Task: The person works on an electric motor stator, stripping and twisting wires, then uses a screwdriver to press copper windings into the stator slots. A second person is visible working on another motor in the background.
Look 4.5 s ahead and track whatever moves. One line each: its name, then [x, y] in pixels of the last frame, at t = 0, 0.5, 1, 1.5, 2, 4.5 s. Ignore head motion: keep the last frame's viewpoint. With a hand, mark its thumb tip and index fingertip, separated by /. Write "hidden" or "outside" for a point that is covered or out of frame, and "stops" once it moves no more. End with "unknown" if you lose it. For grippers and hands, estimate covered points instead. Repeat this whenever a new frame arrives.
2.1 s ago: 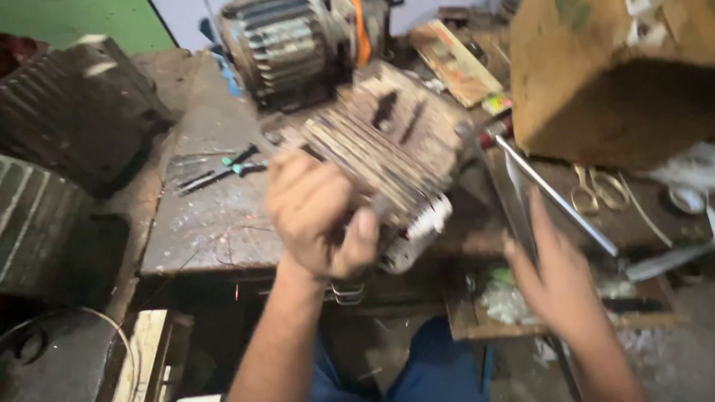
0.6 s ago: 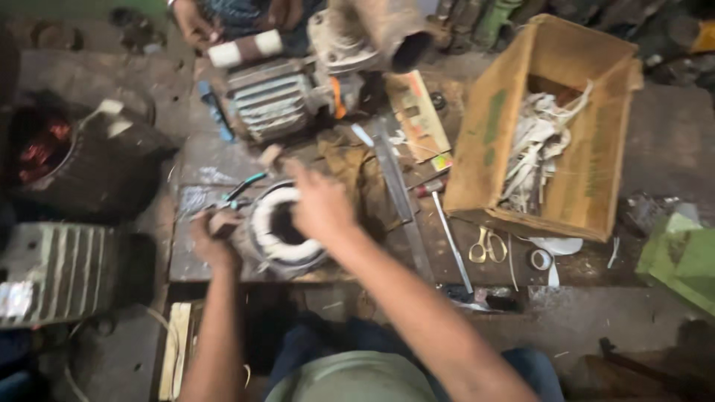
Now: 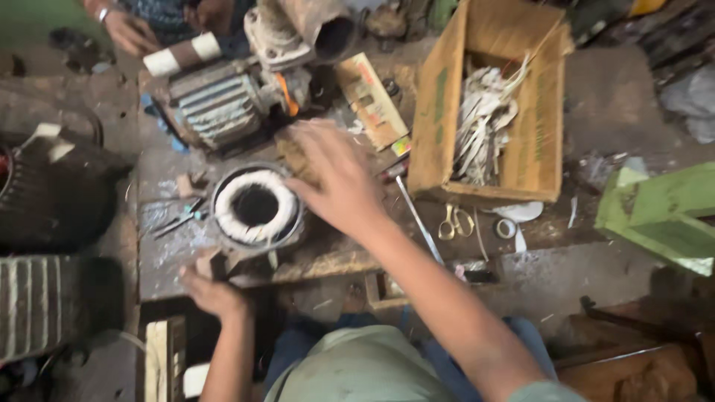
motor stator with white taped windings: [256, 212] [266, 238] [266, 238] [266, 238] [267, 236] [261, 232]
cardboard box of white scraps: [492, 106] [538, 84] [600, 98] [543, 138] hidden [666, 62]
left hand: [173, 267]/[191, 250] [186, 285]/[203, 269] [211, 291]/[191, 279] [238, 282]/[215, 264] [234, 278]/[226, 260] [215, 250]/[193, 242]
right hand: [295, 187]/[305, 138] [623, 103]/[627, 84] [599, 151]/[613, 131] [432, 205]/[432, 163] [306, 175]/[304, 159] outside

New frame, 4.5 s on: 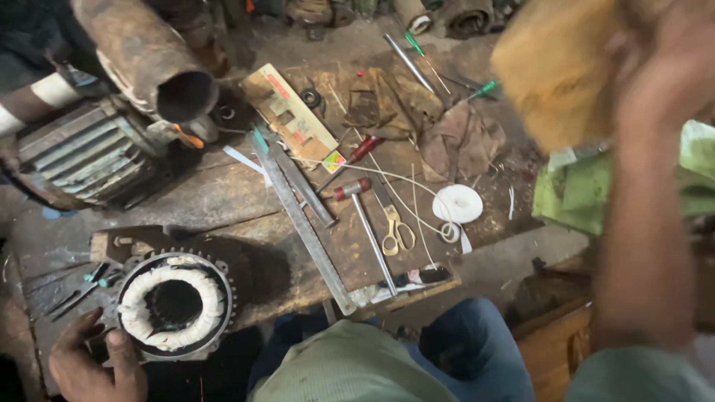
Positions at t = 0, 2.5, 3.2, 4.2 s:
sleeved copper lead wires: hidden [172, 369] outside [202, 388]
left hand: [120, 333]/[94, 326] [175, 399]/[163, 393] outside outside

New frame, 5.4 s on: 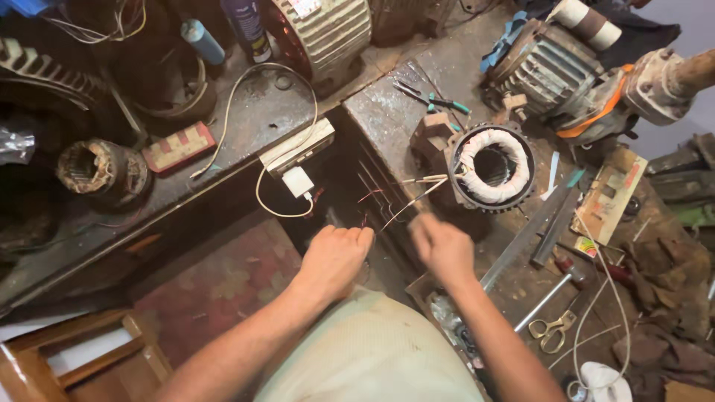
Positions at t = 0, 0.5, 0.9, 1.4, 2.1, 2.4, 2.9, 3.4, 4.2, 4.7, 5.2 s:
dark scraping blade: [413, 201] [413, 201] [412, 201] [411, 208] [387, 221] [379, 229] [389, 219] [398, 210] [413, 196] [395, 217] [380, 225]
left hand: [357, 254]/[359, 247] [368, 235]/[376, 227] [361, 260]/[367, 237] [377, 240]/[379, 241] [362, 246]/[368, 235] [377, 247]/[378, 245] [357, 243]/[364, 229] [364, 247]/[364, 240] [361, 241]/[364, 233] [380, 237]/[377, 232] [362, 242]/[368, 230]
right hand: [402, 240]/[403, 234] [417, 229]/[421, 226] [402, 234]/[408, 230] [407, 235]/[414, 231] [404, 230]/[415, 232] [397, 238]/[406, 237] [398, 231]/[405, 227] [392, 237]/[398, 237] [399, 228]/[402, 220] [406, 231]/[412, 227] [393, 228]/[403, 231]

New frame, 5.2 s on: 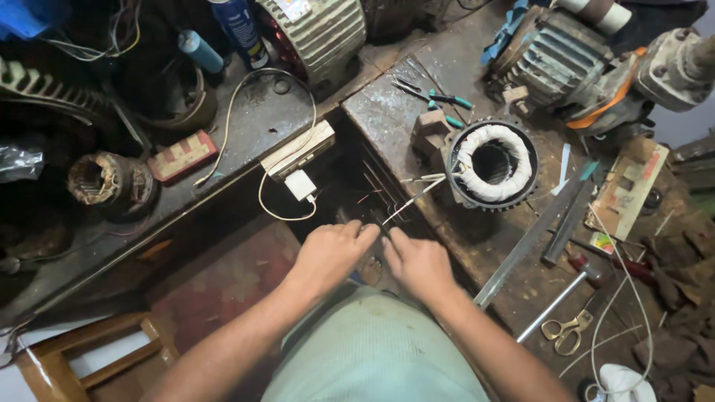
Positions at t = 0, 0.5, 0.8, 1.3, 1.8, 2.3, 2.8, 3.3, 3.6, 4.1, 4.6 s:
dark scraping blade: [380, 227] [377, 232] [415, 204] [384, 221] [439, 193] [395, 211] [390, 221] [413, 239] [412, 246] [420, 237] [376, 238]
sleeved copper lead wires: [403, 207] [407, 209] [408, 203] [405, 204] [395, 186] [402, 203] [404, 190] [415, 177] [417, 180] [408, 189] [404, 213]
left hand: [361, 245]/[366, 232] [376, 244]/[374, 241] [366, 232]/[372, 222] [363, 248]/[364, 236] [382, 237]/[382, 223] [358, 247]/[369, 233] [365, 244]/[370, 226] [399, 170]/[398, 149] [407, 191]/[401, 180] [386, 211]/[390, 212] [364, 249]/[364, 246]
right hand: [392, 230]/[403, 232] [393, 237]/[404, 237] [418, 222]/[427, 224] [393, 234]/[398, 228] [423, 215]/[432, 216] [389, 234]/[397, 232] [396, 243]/[405, 242] [411, 258]/[415, 257] [411, 265]/[415, 261] [420, 254]/[424, 250] [393, 238]/[403, 241]

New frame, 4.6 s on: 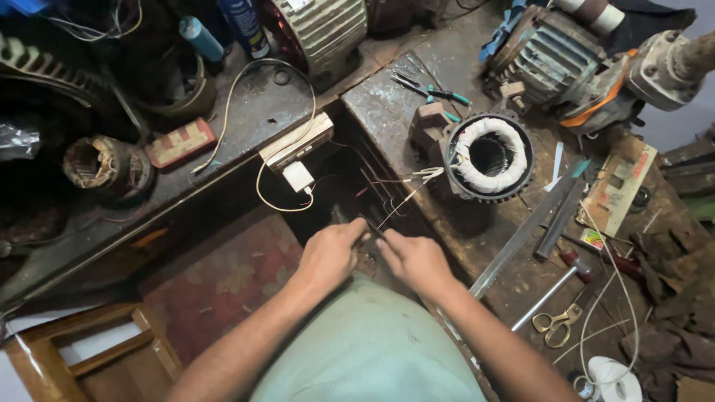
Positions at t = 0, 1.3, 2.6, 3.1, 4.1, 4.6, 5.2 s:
dark scraping blade: [373, 228] [400, 206] [409, 190] [376, 216] [413, 196] [386, 206] [376, 218]
left hand: [361, 239]/[361, 235] [355, 243]/[362, 230] [359, 244]/[363, 232] [360, 243]/[364, 224] [363, 240]/[370, 221] [354, 241]/[364, 226] [359, 239]/[364, 229]
right hand: [390, 228]/[400, 232] [396, 228]/[405, 227] [394, 223]/[400, 215] [396, 223]/[408, 228] [406, 222]/[410, 218] [391, 229]/[397, 223] [389, 226]/[397, 221]

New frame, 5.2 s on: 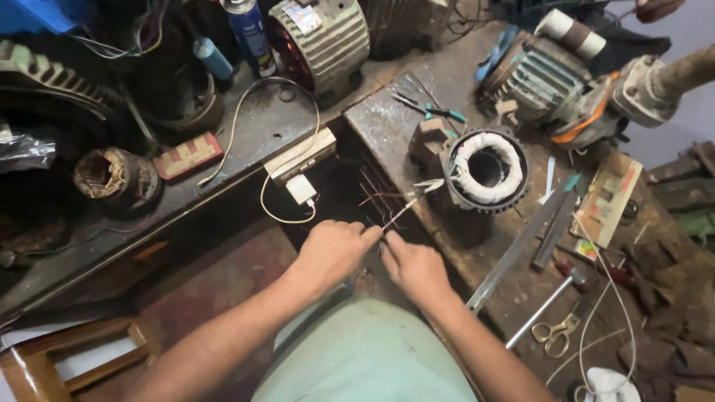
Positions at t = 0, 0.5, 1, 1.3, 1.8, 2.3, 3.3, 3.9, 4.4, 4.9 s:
dark scraping blade: [379, 228] [376, 232] [410, 201] [411, 206] [388, 225] [375, 237] [419, 211] [399, 211] [421, 220] [431, 255]
sleeved copper lead wires: [403, 210] [404, 214] [400, 208] [401, 209] [404, 210] [402, 216] [395, 201] [394, 208] [393, 194] [425, 171]
left hand: [363, 247]/[369, 238] [371, 257]/[373, 245] [357, 242]/[364, 232] [363, 247]/[366, 237] [365, 252]/[374, 236] [372, 249]/[372, 245] [376, 255]/[379, 241] [360, 251]/[367, 234] [390, 260]/[386, 249] [416, 151]/[415, 135]
right hand: [392, 235]/[399, 231] [390, 243]/[397, 238] [394, 231]/[404, 231] [393, 236]/[401, 234] [399, 232]/[409, 233] [389, 244]/[396, 239] [407, 233]/[416, 237] [391, 230]/[402, 235] [412, 235]/[420, 241] [427, 269]/[432, 270]

